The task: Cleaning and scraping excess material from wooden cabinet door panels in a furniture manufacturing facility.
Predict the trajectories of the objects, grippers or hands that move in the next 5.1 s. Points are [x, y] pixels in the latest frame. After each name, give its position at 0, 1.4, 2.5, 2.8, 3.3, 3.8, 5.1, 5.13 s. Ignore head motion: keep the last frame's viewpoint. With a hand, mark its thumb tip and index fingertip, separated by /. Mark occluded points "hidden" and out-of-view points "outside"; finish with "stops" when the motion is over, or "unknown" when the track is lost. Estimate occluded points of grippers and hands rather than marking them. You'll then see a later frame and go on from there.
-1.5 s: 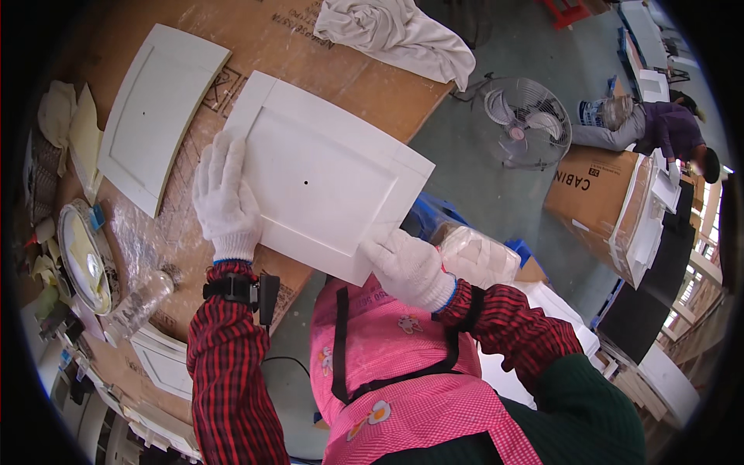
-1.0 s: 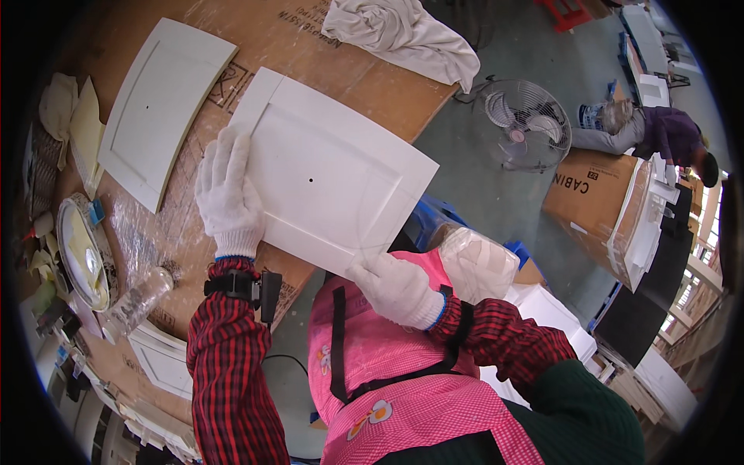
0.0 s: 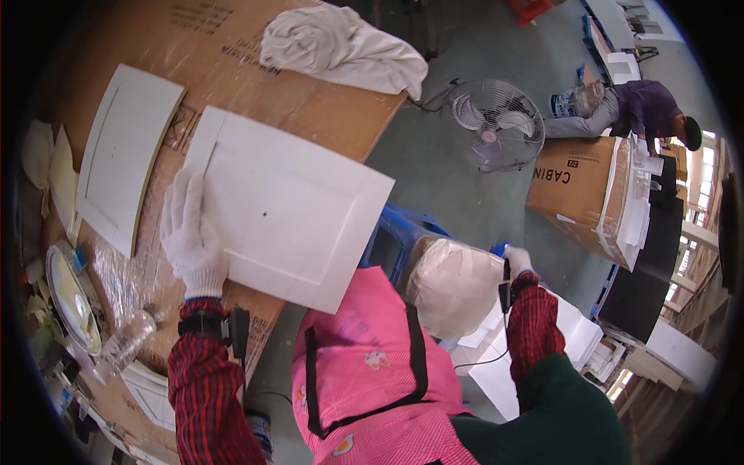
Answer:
white cabinet door panel: [274, 212] [258, 214] [254, 331] [251, 351] [277, 337] [317, 326] [286, 354] [286, 355]
small black-handled scraper blade: hidden hidden [385, 256] [389, 263] [397, 239] [403, 230] [274, 260] [272, 260]
left hand: [194, 221]/[194, 178] [280, 323]/[287, 306] [267, 418]/[251, 387] [282, 436]/[271, 425] [345, 381]/[321, 373] [295, 429]/[286, 403] [261, 424]/[262, 416] [261, 423]/[262, 416]
right hand: [495, 245]/[494, 251] [414, 134]/[411, 147] [358, 228]/[355, 251] [358, 256]/[365, 278] [366, 230]/[365, 248] [372, 221]/[378, 238] [267, 274]/[253, 272] [265, 276]/[252, 274]

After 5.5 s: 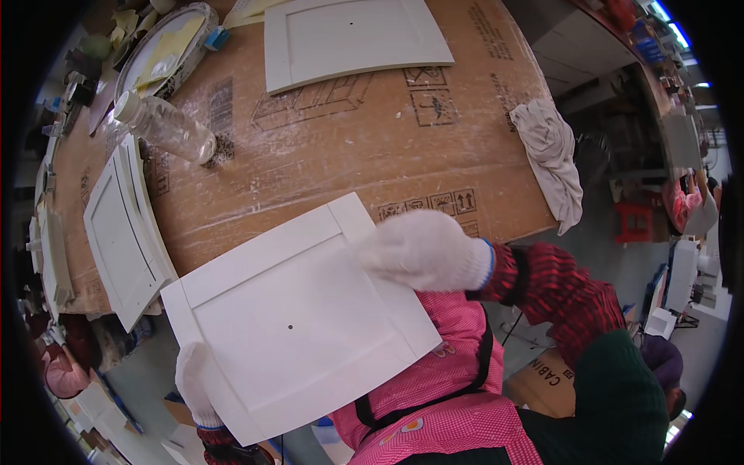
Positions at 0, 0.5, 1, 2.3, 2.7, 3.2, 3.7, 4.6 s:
white cabinet door panel: [295, 321] [294, 323] [287, 328] [287, 328] [281, 307] [270, 308] [260, 304] [244, 304]
small black-handled scraper blade: hidden hidden hidden [468, 261] [413, 217] [396, 224] [427, 267] [470, 304]
left hand: [191, 346]/[200, 344] [188, 344]/[197, 344] [180, 353]/[187, 356] [178, 395]/[171, 367] [173, 384]/[165, 359] [164, 371]/[158, 347] [160, 366]/[155, 344] [154, 374]/[151, 353]
right hand: [381, 269]/[367, 263] [399, 311]/[391, 301] [379, 292]/[366, 285] [465, 212]/[442, 223] [399, 217]/[391, 205] [398, 227]/[388, 216] [417, 272]/[408, 262] [465, 309]/[457, 303]

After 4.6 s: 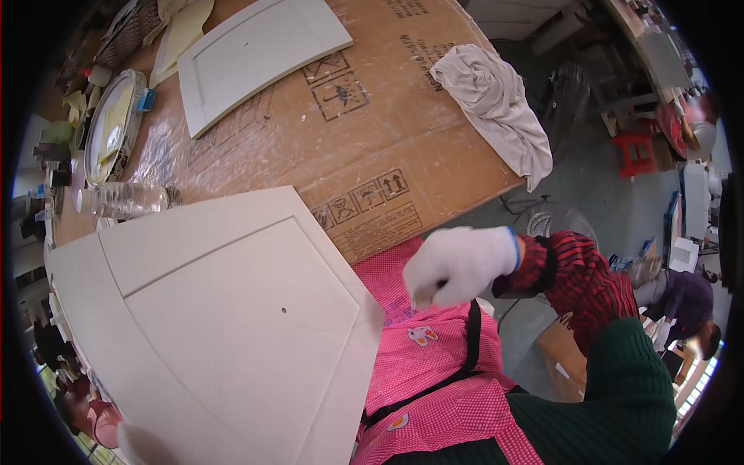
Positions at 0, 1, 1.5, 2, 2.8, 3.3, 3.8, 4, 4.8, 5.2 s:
white cabinet door panel: [230, 325] [352, 338] [357, 330] [357, 330] [295, 297] [237, 273] [301, 273] [307, 266] [322, 254] [320, 254]
small black-handled scraper blade: [430, 291] [514, 355] [536, 340] hidden hidden [461, 218] [439, 210] [430, 215] hidden hidden
left hand: [167, 399]/[164, 383] [257, 350]/[272, 336] [255, 346]/[269, 335] [261, 339]/[274, 327] [251, 374]/[238, 351] [249, 406]/[225, 397] [296, 346]/[243, 355] [307, 351]/[267, 341] [356, 338]/[348, 319] [336, 329]/[345, 314]
right hand: [426, 297]/[415, 293] [527, 403]/[490, 392] [496, 397]/[452, 356] [495, 383]/[459, 336] [460, 248]/[457, 261] [453, 171]/[424, 192] [433, 209]/[424, 204] [417, 218]/[409, 203] [384, 225]/[359, 203] [389, 309]/[367, 293]

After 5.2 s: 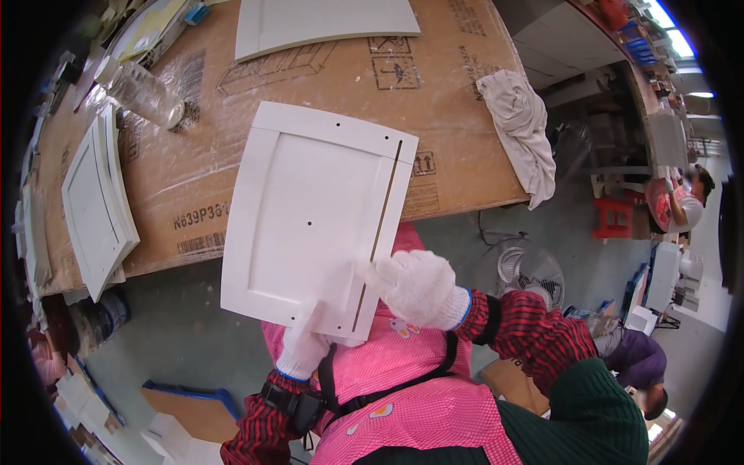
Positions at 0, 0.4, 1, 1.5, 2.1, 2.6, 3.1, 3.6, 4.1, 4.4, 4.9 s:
white cabinet door panel: [313, 222] [310, 222] [311, 221] [306, 224] [261, 207] stops
left hand: [311, 304]/[322, 291] [325, 316]/[324, 301] [317, 307]/[326, 292] [302, 308]/[314, 300] [213, 269]/[216, 267] [210, 264]/[214, 262] [212, 267]/[215, 265] [214, 268]/[215, 265] stops
right hand: [380, 288]/[363, 266] [374, 326]/[349, 309] [376, 233]/[368, 219] [400, 179]/[391, 167] [373, 189]/[356, 183] [390, 196]/[356, 190] [387, 198]/[357, 192] [387, 196]/[361, 190] [390, 204]/[364, 196] [399, 209]/[369, 203] [400, 211]/[372, 205]

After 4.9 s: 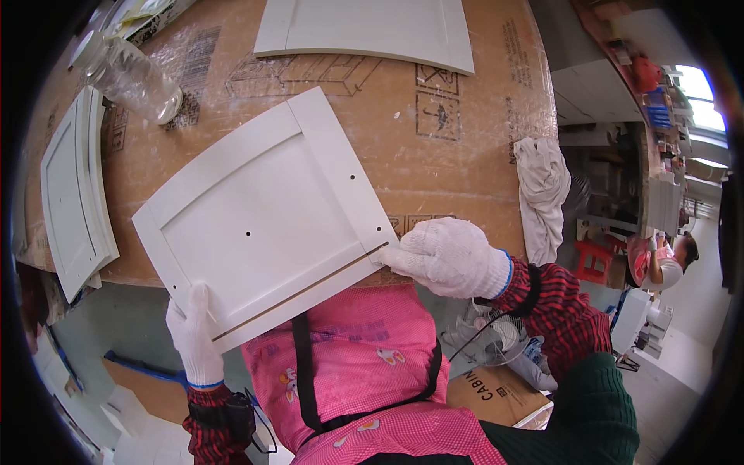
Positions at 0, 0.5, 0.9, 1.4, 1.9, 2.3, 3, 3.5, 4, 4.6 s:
white cabinet door panel: [258, 227] [259, 228] [262, 227] [267, 230] [265, 231] [272, 229] [271, 232] stops
left hand: [195, 285]/[196, 275] [195, 286]/[196, 278] [200, 286]/[201, 279] [206, 289]/[204, 281] [208, 289]/[206, 281] [211, 290]/[210, 282] stops
right hand: [408, 270]/[381, 259] [412, 284]/[388, 276] [364, 204]/[343, 195] [342, 141]/[318, 137] [362, 182]/[336, 177] [355, 143]/[324, 142] [402, 235]/[367, 232] [324, 123]/[307, 112] [328, 134]/[306, 123] [294, 134]/[284, 119]

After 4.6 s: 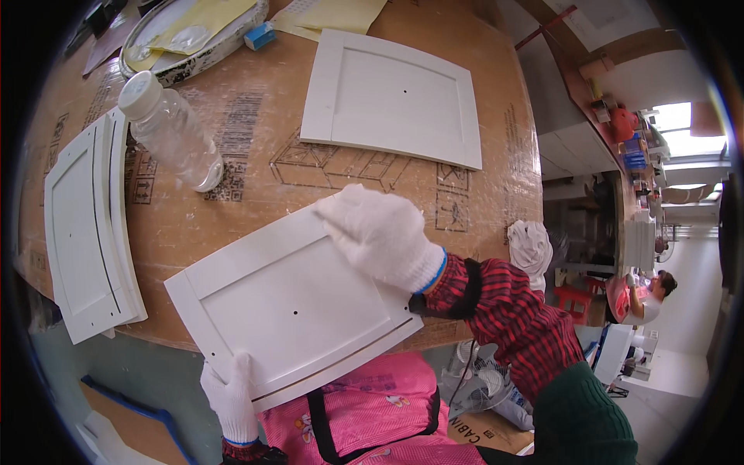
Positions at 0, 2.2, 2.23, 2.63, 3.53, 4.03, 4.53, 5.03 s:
white cabinet door panel: [295, 305] [296, 278] [303, 279] [351, 280] [355, 277] [305, 294] [333, 383] [58, 291]
small black-handled scraper blade: hidden hidden hidden hidden hidden [455, 326] [468, 302] [462, 294]
left hand: [240, 354]/[233, 346] [253, 346]/[249, 336] [267, 351]/[263, 340] [332, 367]/[339, 369] [314, 361]/[338, 359] [283, 390]/[274, 370] [296, 451]/[293, 438] [78, 382]/[76, 350]
right hand: [336, 222]/[326, 206] [432, 352]/[424, 343] [436, 340]/[431, 330] [437, 261]/[436, 245] [377, 396]/[367, 387] [434, 325]/[435, 308] [485, 281]/[480, 265] [456, 288]/[458, 276]

